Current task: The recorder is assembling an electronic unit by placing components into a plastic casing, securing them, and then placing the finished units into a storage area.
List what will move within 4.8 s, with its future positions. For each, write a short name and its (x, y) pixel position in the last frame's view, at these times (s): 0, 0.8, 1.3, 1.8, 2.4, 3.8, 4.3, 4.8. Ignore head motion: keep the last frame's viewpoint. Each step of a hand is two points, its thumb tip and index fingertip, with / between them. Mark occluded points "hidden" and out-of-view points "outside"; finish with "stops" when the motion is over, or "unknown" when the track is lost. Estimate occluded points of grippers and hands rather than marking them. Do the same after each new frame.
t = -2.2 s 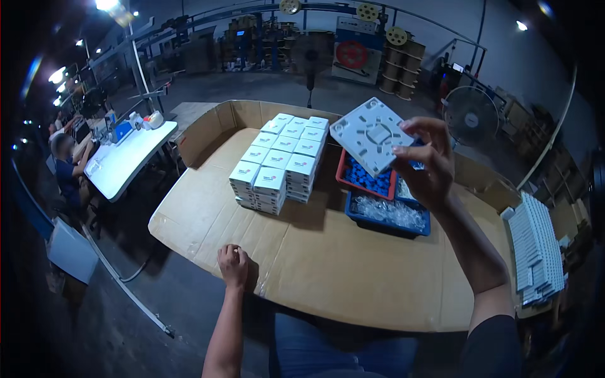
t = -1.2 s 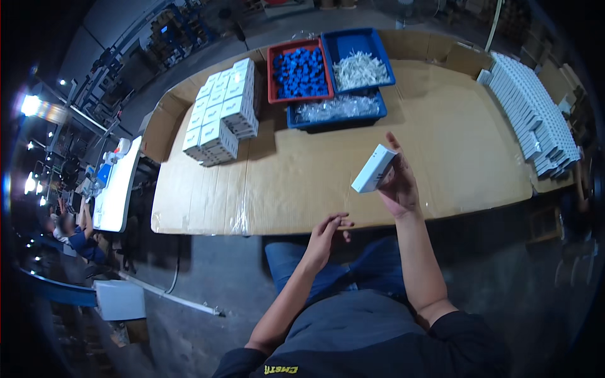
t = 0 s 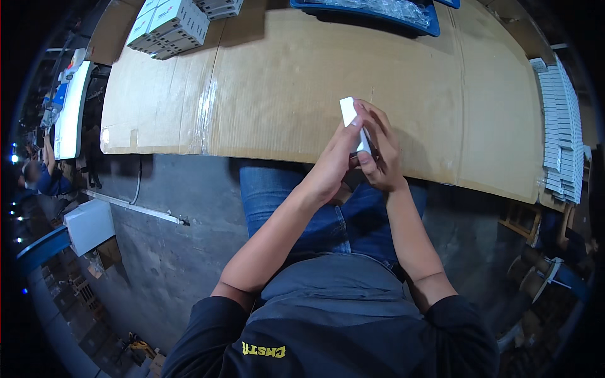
white square plastic casing: (354, 124) (363, 129) (362, 131) (362, 132) (360, 135) (332, 123) stops
left hand: (350, 116)/(367, 121) (362, 124)/(373, 125) (365, 134)/(366, 118) (361, 131)/(372, 130) (357, 132)/(368, 130) (338, 131)/(321, 94) (337, 135)/(319, 96) (336, 136)/(320, 100)
right hand: (353, 152)/(353, 110) (374, 162)/(368, 111) unknown

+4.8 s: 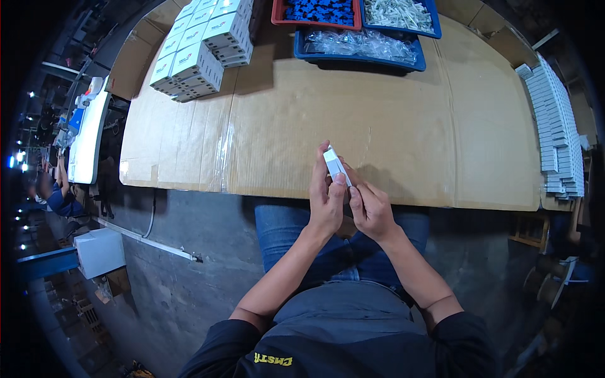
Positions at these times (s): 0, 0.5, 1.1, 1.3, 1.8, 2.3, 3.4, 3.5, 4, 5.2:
white square plastic casing: (336, 165) (336, 167) (346, 164) (346, 170) (346, 179) (351, 182) (356, 200) (356, 200) (353, 202) (359, 179)
left hand: (340, 174)/(325, 143) (340, 174)/(328, 146) (357, 187)/(333, 139) (360, 198)/(337, 143) (352, 208)/(338, 148) (358, 217)/(341, 152) (353, 243)/(349, 165) (355, 237)/(349, 166) (354, 242)/(346, 169) (340, 166)/(370, 169)
right hand: (351, 191)/(346, 167) (351, 192)/(346, 168) (371, 159)/(350, 157) (353, 170)/(345, 157) (345, 180)/(348, 163) (353, 190)/(352, 166) (372, 203)/(357, 172) (371, 204)/(356, 174) (369, 204)/(352, 175) (355, 210)/(359, 161)

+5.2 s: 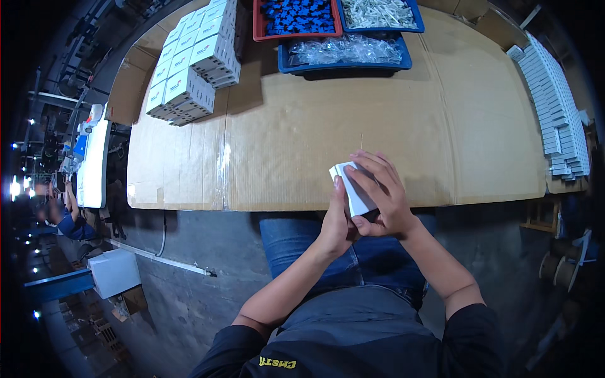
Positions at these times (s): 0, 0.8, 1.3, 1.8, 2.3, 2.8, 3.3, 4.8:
white square plastic casing: (353, 188) (358, 195) (358, 177) (332, 174) (338, 178) (336, 181) (339, 179) (331, 180)
left hand: (332, 177)/(365, 176) (344, 188)/(365, 189) (376, 198)/(340, 158) (323, 171)/(343, 171) (333, 175)/(353, 185) (330, 180)/(348, 185) (338, 181)/(320, 159) (321, 193)/(325, 157)
right hand: (350, 219)/(349, 171) (368, 223)/(360, 174) (397, 181)/(360, 156) (345, 196)/(344, 170) (354, 193)/(350, 172) (351, 196)/(347, 175) (367, 184)/(348, 167) (343, 208)/(343, 178)

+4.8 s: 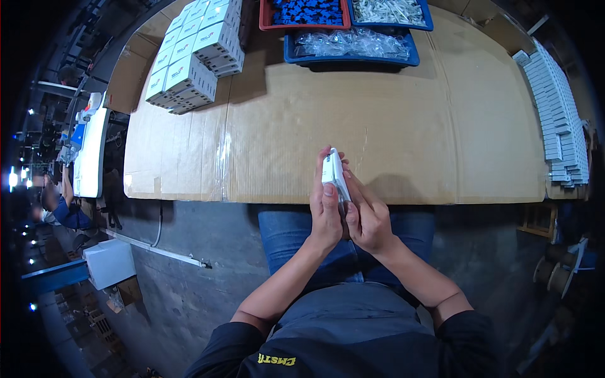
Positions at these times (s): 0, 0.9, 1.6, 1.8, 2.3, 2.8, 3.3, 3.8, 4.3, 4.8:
white square plastic casing: (335, 174) (335, 183) (335, 192) (343, 187) (345, 191) (344, 196) (349, 201) (350, 195) (348, 177) (359, 184)
left hand: (325, 187)/(328, 150) (345, 208)/(326, 157) (336, 209)/(323, 165) (349, 208)/(330, 157) (359, 211)/(340, 162) (350, 213)/(339, 170) (352, 218)/(345, 174) (360, 220)/(344, 165) (322, 165)/(342, 151) (345, 177)/(374, 181)
right hand: (345, 203)/(347, 171) (337, 194)/(338, 169) (345, 201)/(336, 176) (375, 180)/(342, 167) (352, 186)/(340, 171) (357, 194)/(337, 193) (366, 196)/(347, 213) (375, 186)/(349, 177) (350, 210)/(354, 160) (355, 216)/(361, 163)

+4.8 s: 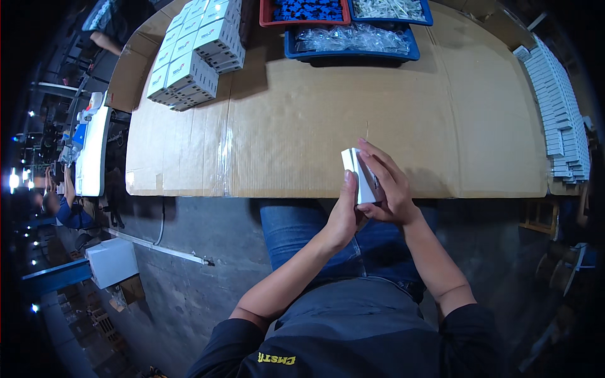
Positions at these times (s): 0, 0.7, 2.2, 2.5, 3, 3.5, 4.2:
white square plastic casing: (360, 177) (338, 161) (339, 165) (339, 167) (349, 165) (337, 162) (331, 166)
left hand: (345, 170)/(375, 175) (329, 163)/(325, 144) (337, 166)/(356, 164) (337, 169)/(356, 167) (360, 194)/(326, 138) (325, 164)/(329, 142) (325, 177)/(322, 144)
right hand: (357, 208)/(362, 155) (367, 167)/(356, 137) (357, 182)/(352, 158) (357, 183)/(352, 160) (385, 159)/(364, 148) (339, 191)/(349, 155) (342, 193)/(343, 165)

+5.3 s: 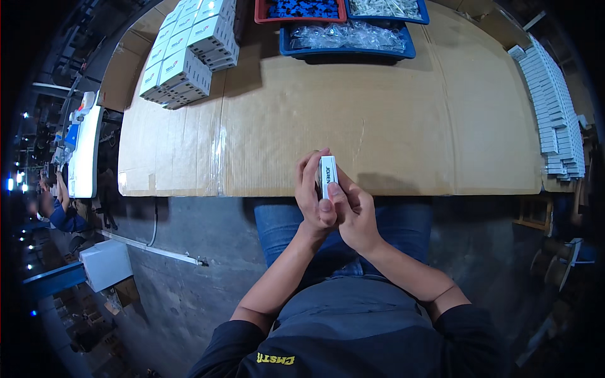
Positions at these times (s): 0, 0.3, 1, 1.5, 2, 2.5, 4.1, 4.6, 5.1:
white square plastic casing: (328, 177) (330, 184) (321, 163) (349, 177) (359, 165) (336, 156) (351, 163) (328, 161) (326, 162)
left hand: (329, 198)/(321, 153) (328, 200)/(324, 158) (304, 163)/(322, 147) (330, 160)/(363, 165) (343, 164)/(367, 167) (327, 151)/(335, 142) (360, 190)/(338, 137) (318, 158)/(318, 136) (317, 167)/(315, 137)
right hand: (328, 189)/(330, 164) (340, 189)/(332, 167) (332, 207)/(341, 161) (340, 210)/(346, 154) (384, 176)/(361, 139) (347, 178)/(347, 147) (361, 163)/(348, 155) (329, 192)/(335, 163) (338, 188)/(339, 163)

